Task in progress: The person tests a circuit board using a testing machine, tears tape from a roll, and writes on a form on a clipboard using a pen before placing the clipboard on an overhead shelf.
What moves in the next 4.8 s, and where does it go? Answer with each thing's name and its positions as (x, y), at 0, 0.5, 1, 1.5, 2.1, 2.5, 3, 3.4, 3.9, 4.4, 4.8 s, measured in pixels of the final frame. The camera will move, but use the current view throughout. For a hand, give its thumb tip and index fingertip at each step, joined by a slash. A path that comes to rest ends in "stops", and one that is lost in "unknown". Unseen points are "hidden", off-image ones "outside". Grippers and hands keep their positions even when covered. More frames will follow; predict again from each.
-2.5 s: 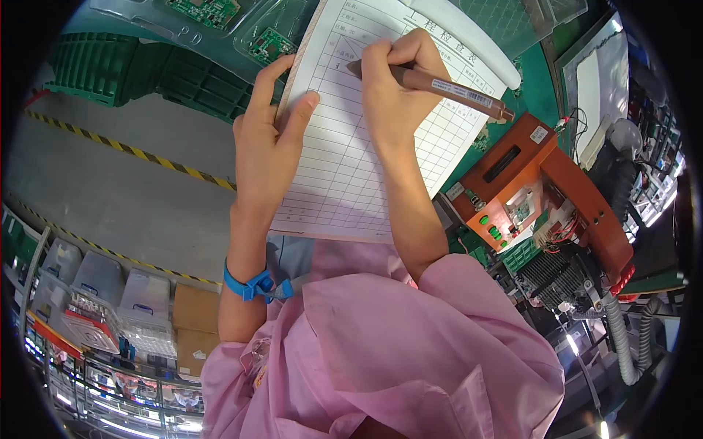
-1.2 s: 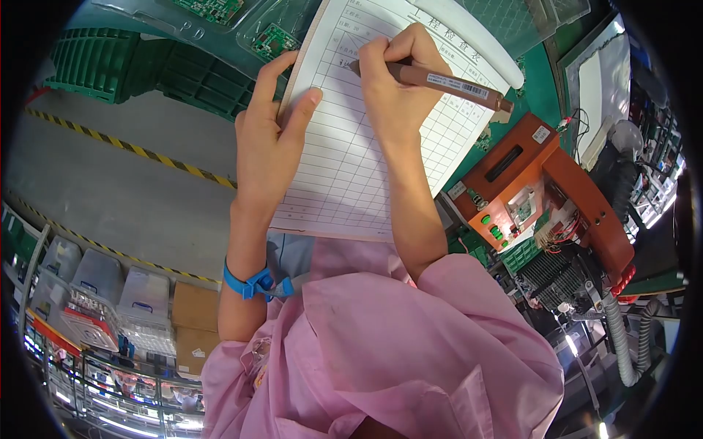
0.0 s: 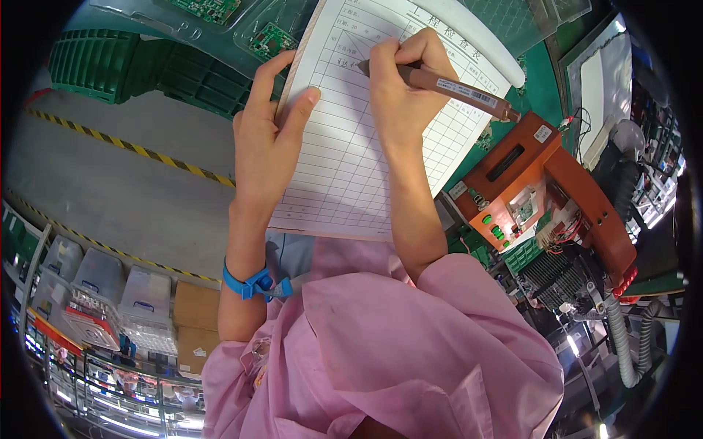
white form pad clipboard: (368, 123) (369, 122) (368, 122) (386, 123) outside (407, 30) stops
brown pen: (438, 85) (439, 84) (439, 84) (570, 249) (489, 335) (500, 325) (501, 335) (494, 332) (518, 256) (504, 239) (469, 270)
left hand: (310, 98)/(296, 62) (310, 98)/(296, 62) (312, 98)/(296, 64) (303, 113)/(285, 70) unknown
right hand: (381, 46)/(397, 73) (383, 47)/(397, 74) (382, 50)/(399, 76) (571, 197)/(565, 220) (499, 319)/(489, 322) (515, 311)/(495, 306) (517, 325)/(503, 319) (509, 325)/(497, 317) (512, 261)/(521, 249) (503, 248)/(523, 233) (483, 258)/(508, 252)

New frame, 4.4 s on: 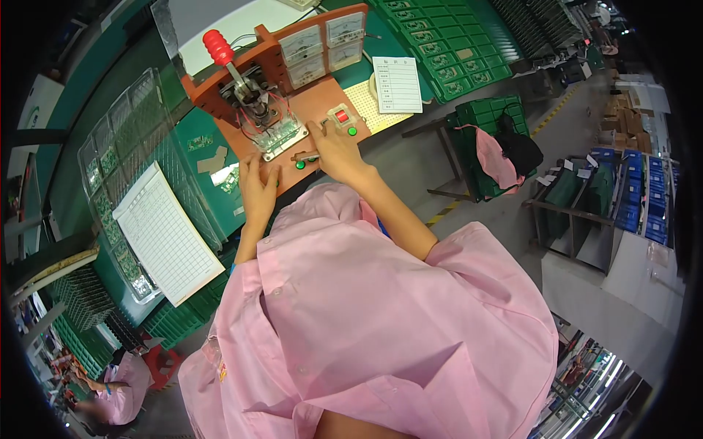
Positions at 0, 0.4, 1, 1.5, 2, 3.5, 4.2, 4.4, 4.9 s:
brown pen: (309, 156) (327, 200) (319, 200) (327, 196) (340, 184) (330, 164) (325, 158) (322, 156) (314, 198)
left hand: (275, 168)/(262, 152) (269, 174)/(259, 159) (260, 175)/(251, 161) (210, 13)/(207, 1) (293, 151)/(306, 129) (275, 181)/(247, 170) stops
right hand: (326, 153)/(316, 127) (333, 176)/(324, 151) (321, 185)/(314, 156) (324, 187)/(322, 154) (339, 179)/(340, 149) (343, 153)/(328, 128) (333, 149)/(323, 122) (332, 147)/(322, 120) (326, 185)/(306, 158)

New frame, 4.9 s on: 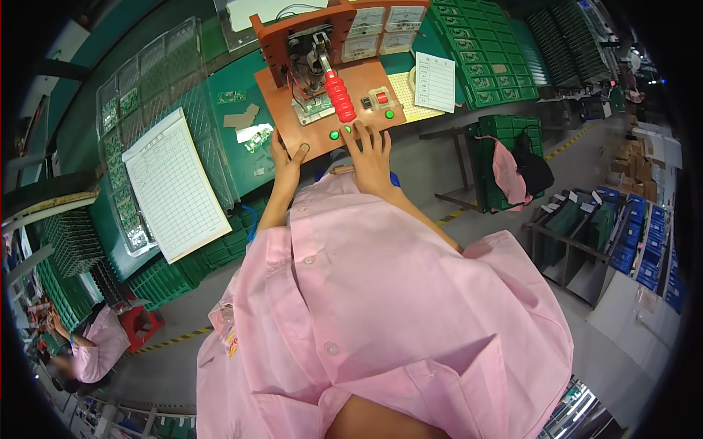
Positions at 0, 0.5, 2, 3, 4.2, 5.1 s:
brown pen: (343, 170) (343, 169) (363, 136) (364, 137) (362, 141) (455, 200)
right hand: (356, 160)/(343, 129) (355, 158)/(345, 128) (375, 133)/(371, 102) (379, 133)/(369, 102) (378, 136)/(369, 105) (442, 198)/(445, 205)

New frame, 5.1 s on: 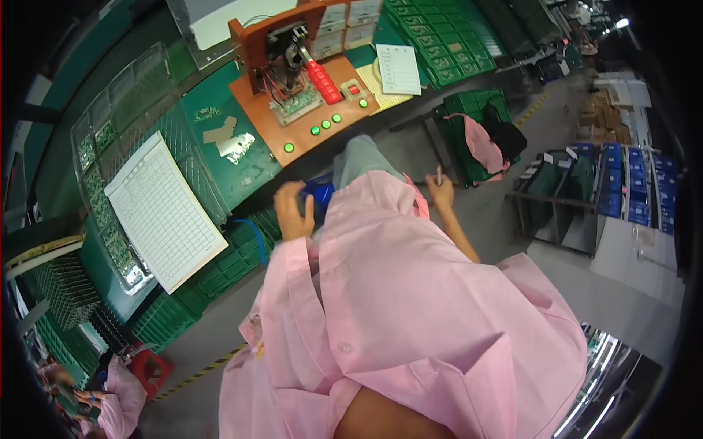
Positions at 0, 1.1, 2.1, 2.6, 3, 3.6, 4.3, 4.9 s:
white form pad clipboard: (165, 212) (165, 212) (165, 228) (176, 196) (162, 268) (285, 62) outside hidden
brown pen: (439, 176) (432, 85) hidden hidden hidden hidden hidden hidden
left hand: (311, 196)/(300, 184) (318, 166)/(310, 161) (189, 278)/(180, 279) (245, 285)/(221, 287) (244, 276)/(229, 261) (312, 210)/(276, 202) (335, 73)/(281, 16) unknown
right hand: (426, 176)/(430, 183) (455, 68)/(449, 81) (380, 113)/(381, 93) (346, 172)/(331, 135) (420, 88)/(418, 84) (477, 121)/(452, 80) outside unknown

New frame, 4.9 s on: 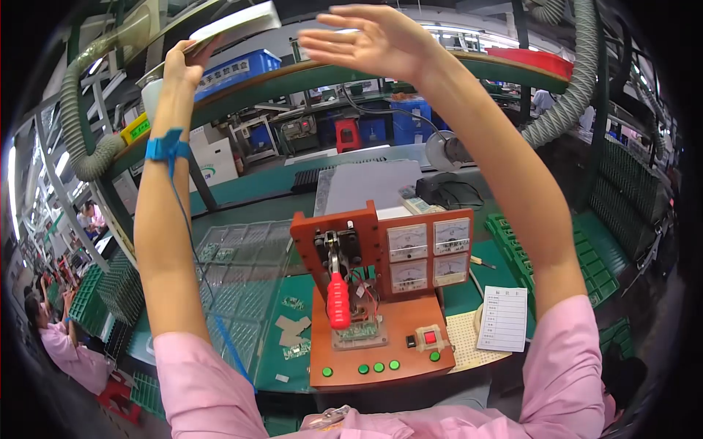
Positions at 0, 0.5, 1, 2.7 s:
left hand: (190, 51)/(202, 48) (230, 35)/(262, 52) unknown
right hand: (330, 11)/(316, 19) (539, 103)/(528, 91) unknown

